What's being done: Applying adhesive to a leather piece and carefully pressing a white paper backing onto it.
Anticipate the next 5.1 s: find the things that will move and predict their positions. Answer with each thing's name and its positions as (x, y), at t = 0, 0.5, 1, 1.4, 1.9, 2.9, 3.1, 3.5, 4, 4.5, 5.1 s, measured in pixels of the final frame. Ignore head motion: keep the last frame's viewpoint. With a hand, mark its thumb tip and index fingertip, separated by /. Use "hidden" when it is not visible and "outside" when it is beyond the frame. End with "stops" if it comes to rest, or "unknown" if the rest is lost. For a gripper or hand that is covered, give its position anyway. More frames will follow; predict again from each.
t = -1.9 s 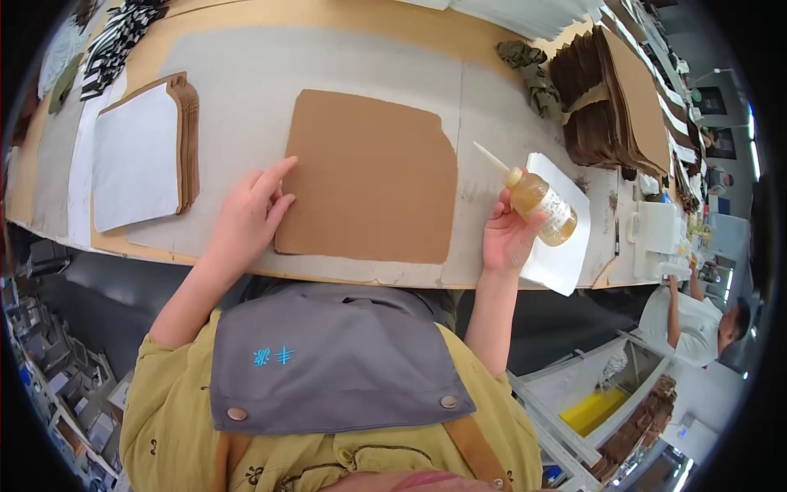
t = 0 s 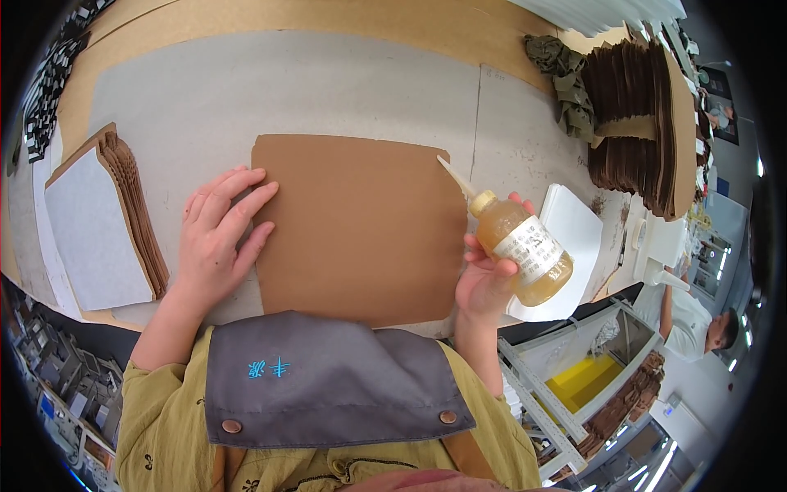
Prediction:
glue squeeze bottle: (519, 246) (538, 249) (529, 246) (515, 243) (493, 233) (375, 216) (357, 241) (396, 261) (472, 270) (509, 248) (424, 207)
right hand: (514, 271)/(524, 201) (542, 289)/(549, 208) (531, 274)/(532, 209) (522, 272)/(518, 201) (494, 263)/(498, 186) (325, 271)/(385, 146) (307, 286)/(346, 175) (357, 273)/(392, 206) (491, 277)/(484, 214) (496, 278)/(520, 203) (404, 248)/(433, 148)

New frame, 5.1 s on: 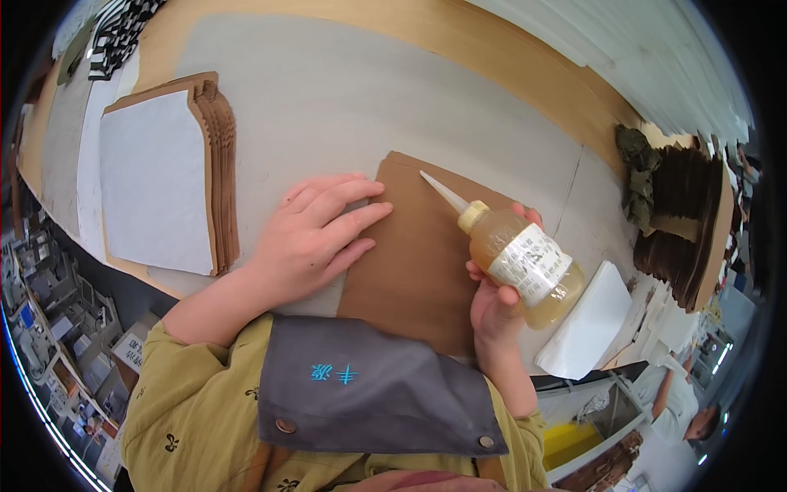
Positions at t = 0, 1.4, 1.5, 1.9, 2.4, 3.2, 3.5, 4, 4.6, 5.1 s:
glue squeeze bottle: (519, 261) (606, 270) (604, 270) (605, 276) (607, 277) (607, 287) (606, 296) (599, 314) (583, 339) (562, 361)
left hand: (358, 239)/(382, 208) (327, 313)/(325, 288) (327, 313)/(325, 288) (330, 312)/(327, 286) (329, 312)/(327, 287) (321, 309)/(325, 286) (318, 306)/(324, 283) (315, 301)/(326, 282) (314, 296)/(327, 279) unknown
right hand: (512, 296)/(528, 207) (615, 302)/(609, 235) (613, 302)/(609, 235) (606, 307)/(617, 236) (595, 313)/(618, 233) (597, 324)/(617, 243) (597, 332)/(618, 253) (595, 350)/(613, 273) (578, 376)/(595, 298) (547, 406)/(575, 328)

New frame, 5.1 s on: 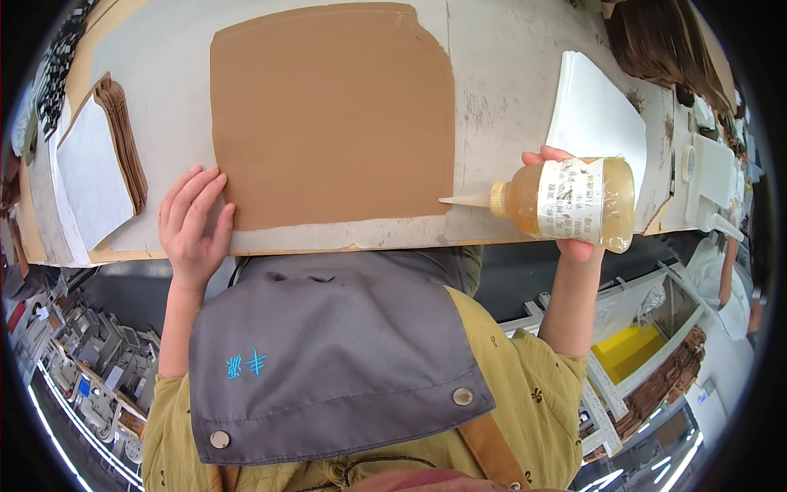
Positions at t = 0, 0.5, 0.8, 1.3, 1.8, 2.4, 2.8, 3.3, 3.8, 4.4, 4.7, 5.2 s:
glue squeeze bottle: (564, 200) (598, 175) (564, 76) outside outside (301, 41) (300, 105) (329, 163) (585, 188) (585, 212) (575, 213) (558, 223)
brown leather piece: (332, 113) (332, 113) (332, 113) (332, 113) (332, 113) (332, 113) (332, 113) (332, 113) (338, 116) (339, 112) (314, 93) (309, 95)
right hand: (566, 279)/(564, 148) (604, 255)/(607, 110) (613, 136)/(543, 31) (306, 0)/outside outside (268, 62)/(319, 5) (275, 146)/(308, 63) (334, 211)/(324, 118) (626, 233)/(562, 137) (618, 261)/(569, 159) (598, 260)/(575, 174) (566, 264)/(563, 182)

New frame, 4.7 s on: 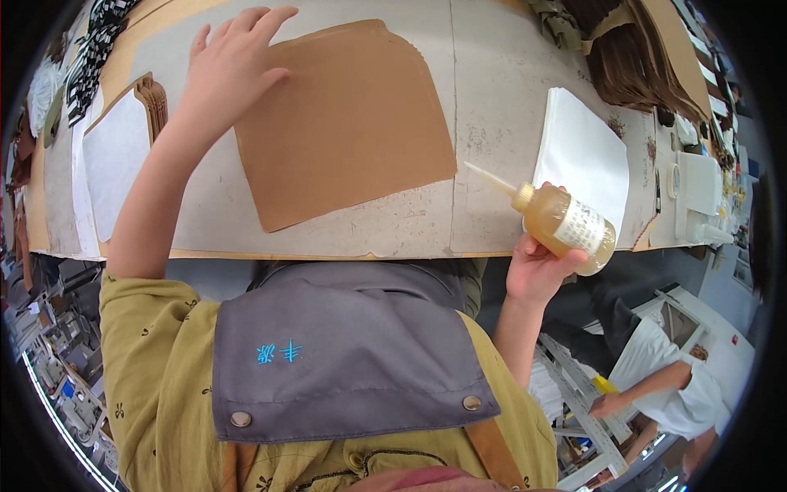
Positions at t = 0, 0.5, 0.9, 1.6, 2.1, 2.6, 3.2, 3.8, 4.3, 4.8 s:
glue squeeze bottle: (564, 226) (546, 233) (526, 237) (433, 242) (328, 246) (552, 193) (592, 196) (559, 113) (518, 47) (510, 38)
left hand: (276, 65)/(285, 22) (231, 183)/(235, 164) (234, 206)/(239, 197) (241, 215)/(252, 202) (235, 215)/(244, 204) (271, 190)/(277, 147) (369, 198)/(388, 129) (258, 201)/(261, 167) (211, 223)/(208, 193) (212, 227)/(212, 194)
right hand: (587, 261)/(564, 194) (558, 263)/(553, 201) (536, 266)/(534, 200) (452, 277)/(467, 192) (368, 284)/(394, 182) (609, 238)/(538, 149) (629, 234)/(580, 154) (598, 143)/(555, 79) (546, 61)/(523, 37) (536, 49)/(519, 33)

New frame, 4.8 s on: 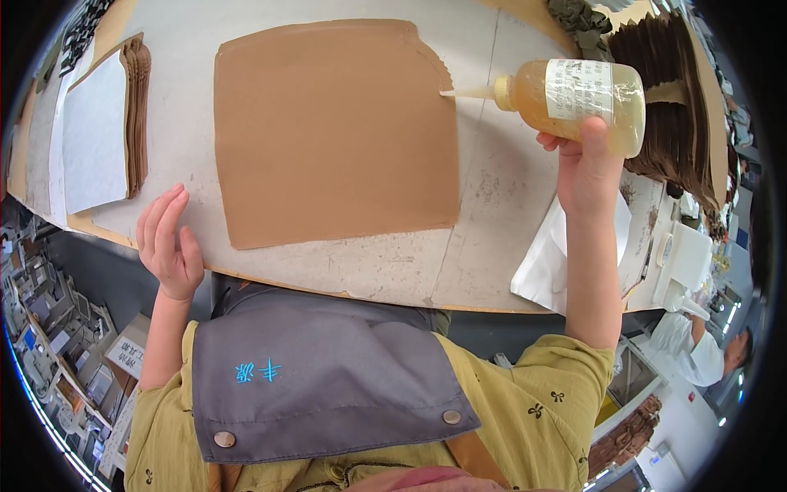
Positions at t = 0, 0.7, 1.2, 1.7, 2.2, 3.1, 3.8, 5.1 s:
glue squeeze bottle: (571, 101) (577, 146) (571, 197) (572, 207) (619, 218) (629, 269) (638, 276) (638, 276)
white paper backing sheet: (569, 246) (569, 246) (569, 246) (569, 246) (569, 246) (569, 246) (569, 246) (588, 254)
right hand: (588, 115)/(567, 83) (604, 180)/(571, 106) (591, 244)/(564, 143) (594, 257)/(557, 157) (671, 228)/(597, 169) (628, 253)/(651, 248) (495, 265)/(501, 250) (624, 266)/(628, 257)

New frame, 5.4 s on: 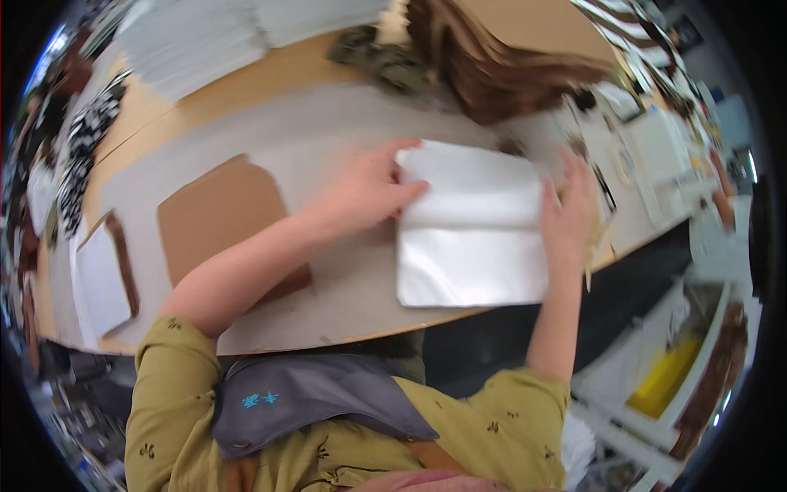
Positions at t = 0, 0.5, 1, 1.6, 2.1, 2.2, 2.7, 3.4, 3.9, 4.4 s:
glue squeeze bottle: (590, 221) (590, 221) (593, 195) (602, 204) stops
white paper backing sheet: (473, 221) (472, 228) (476, 229) (482, 226) (491, 226) (490, 229) (404, 243) (234, 279) (210, 242) (213, 218)
left hand: (428, 190)/(419, 152) (420, 203)/(423, 160) (407, 239)/(428, 208) (407, 245)/(424, 238) (442, 180)/(455, 196) (455, 202)/(456, 190) (347, 265)/(409, 219) (190, 293)/(185, 264) (177, 249)/(174, 240) (181, 239)/(177, 222)
right hand: (557, 182)/(566, 157) (605, 216)/(620, 198) (592, 206)/(599, 182) (477, 216)/(476, 205) (457, 269)/(457, 258) (454, 269)/(458, 256) (508, 284)/(560, 201) (308, 270)/(308, 247) (284, 221)/(268, 210) (286, 190)/(273, 181)

